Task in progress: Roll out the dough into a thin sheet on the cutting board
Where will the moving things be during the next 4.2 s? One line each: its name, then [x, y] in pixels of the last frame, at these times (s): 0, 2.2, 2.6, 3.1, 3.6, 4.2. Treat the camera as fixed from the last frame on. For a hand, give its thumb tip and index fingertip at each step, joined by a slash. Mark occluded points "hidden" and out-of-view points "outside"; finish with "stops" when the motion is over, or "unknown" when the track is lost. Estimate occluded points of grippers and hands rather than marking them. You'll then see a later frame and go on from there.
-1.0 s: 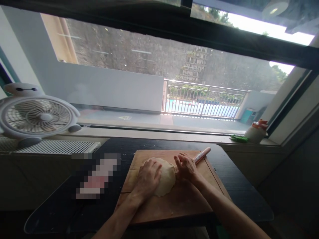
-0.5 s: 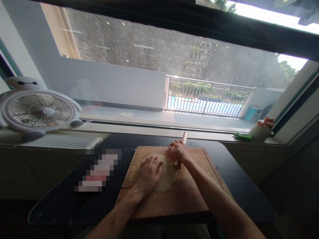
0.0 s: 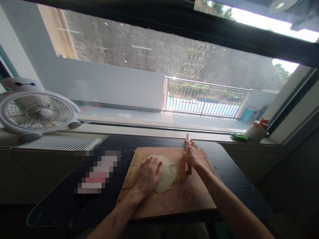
wooden rolling pin: [189, 154] hidden [201, 166] [200, 165] [204, 175] [206, 179]
left hand: [161, 168]/[163, 165] [153, 167]/[155, 167] stops

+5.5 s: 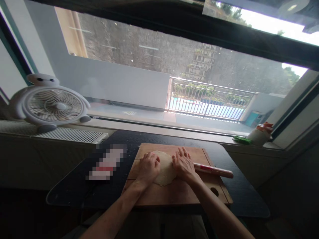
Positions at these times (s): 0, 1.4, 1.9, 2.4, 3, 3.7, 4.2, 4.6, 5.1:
wooden rolling pin: [203, 169] [201, 160] [200, 163] [193, 157] [193, 158] [194, 161] [191, 155] [197, 165] [192, 156]
left hand: [157, 161]/[159, 161] [163, 153]/[164, 150] [164, 158]/[164, 155] [160, 154]/[161, 155] [158, 155]/[160, 156] stops
right hand: [175, 157]/[177, 150] [189, 148]/[190, 154] [186, 156]/[185, 159] [171, 149]/[172, 147] [170, 149]/[171, 147] [171, 153]/[171, 153] [169, 145]/[171, 146] [176, 161]/[176, 158] [170, 145]/[173, 147]

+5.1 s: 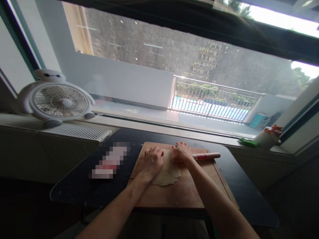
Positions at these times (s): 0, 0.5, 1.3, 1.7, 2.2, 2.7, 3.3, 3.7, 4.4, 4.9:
wooden rolling pin: [196, 157] [197, 157] [196, 155] [200, 162] [196, 154] [198, 160] [201, 164] [195, 167] [195, 167] [192, 157]
left hand: [161, 155]/[163, 156] [161, 155]/[163, 156] [161, 155]/[164, 156] [161, 156]/[164, 157] [161, 155]/[163, 157] [161, 156]/[163, 157] [160, 156]/[163, 156] [150, 152]/[155, 150] [152, 153]/[156, 151] [155, 152]/[158, 150]
right hand: [174, 146]/[176, 147] [177, 146]/[178, 144] [175, 144]/[177, 139] [180, 157]/[180, 151] [175, 144]/[176, 141] [179, 153]/[178, 149] [179, 156]/[180, 161] [173, 152]/[172, 155] [171, 155]/[172, 154] [176, 138]/[174, 138]

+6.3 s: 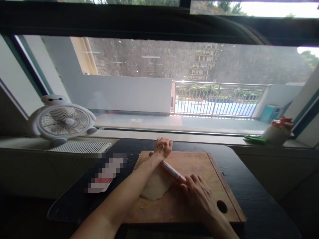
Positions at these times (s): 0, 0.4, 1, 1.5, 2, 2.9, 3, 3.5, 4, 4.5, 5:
wooden rolling pin: [172, 171] [172, 174] [172, 173] [175, 170] [172, 176] [174, 164] [174, 164] [170, 173] [169, 175] [176, 171] [166, 181]
left hand: [172, 141]/[172, 145] [161, 161]/[163, 154] [162, 160]/[163, 154] [171, 153]/[169, 152] [170, 157]/[167, 152] [167, 150]/[164, 149] [167, 150]/[164, 150] [161, 156]/[160, 156] [161, 158]/[161, 157] [173, 151]/[173, 151] [161, 159]/[160, 155]
right hand: [186, 186]/[185, 185] [185, 187]/[182, 178] [190, 188]/[182, 176] [190, 185]/[185, 177] [188, 196]/[180, 183] [186, 173]/[183, 168] [187, 174]/[184, 167] [188, 190]/[180, 175] [187, 194]/[178, 179] [193, 190]/[185, 175] [178, 209]/[169, 193]

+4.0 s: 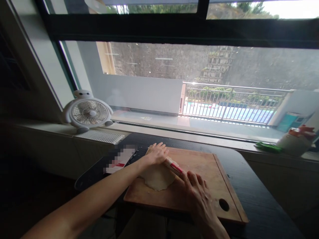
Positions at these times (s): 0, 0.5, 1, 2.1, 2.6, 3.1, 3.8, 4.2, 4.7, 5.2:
wooden rolling pin: [174, 168] [181, 166] [171, 173] [184, 166] [185, 161] [184, 161] [183, 166] [178, 169] [183, 164] [181, 167]
left hand: [168, 152]/[168, 152] [180, 147]/[179, 148] [168, 153]/[167, 150] [184, 144]/[181, 142] unknown
right hand: [190, 187]/[182, 172] [196, 184]/[190, 170] [181, 198]/[174, 182] [194, 181]/[192, 170] [197, 177]/[195, 171] [196, 176]/[194, 171] [194, 182]/[192, 175] [193, 186]/[191, 175] [197, 178]/[196, 170] [196, 188]/[192, 176]

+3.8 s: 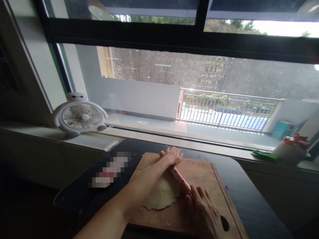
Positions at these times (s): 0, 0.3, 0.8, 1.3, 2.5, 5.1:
wooden rolling pin: [179, 177] [174, 181] [180, 175] [177, 178] [180, 177] [178, 173]
left hand: [182, 153]/[181, 153] [173, 164]/[171, 164] [183, 157]/[181, 156] [178, 161]/[177, 157] [182, 161]/[180, 155] [173, 158]/[172, 155]
right hand: [191, 196]/[189, 187] [190, 201]/[188, 188] [195, 192]/[193, 182] [194, 204]/[189, 189] [188, 206]/[190, 194] [189, 189]/[190, 179]

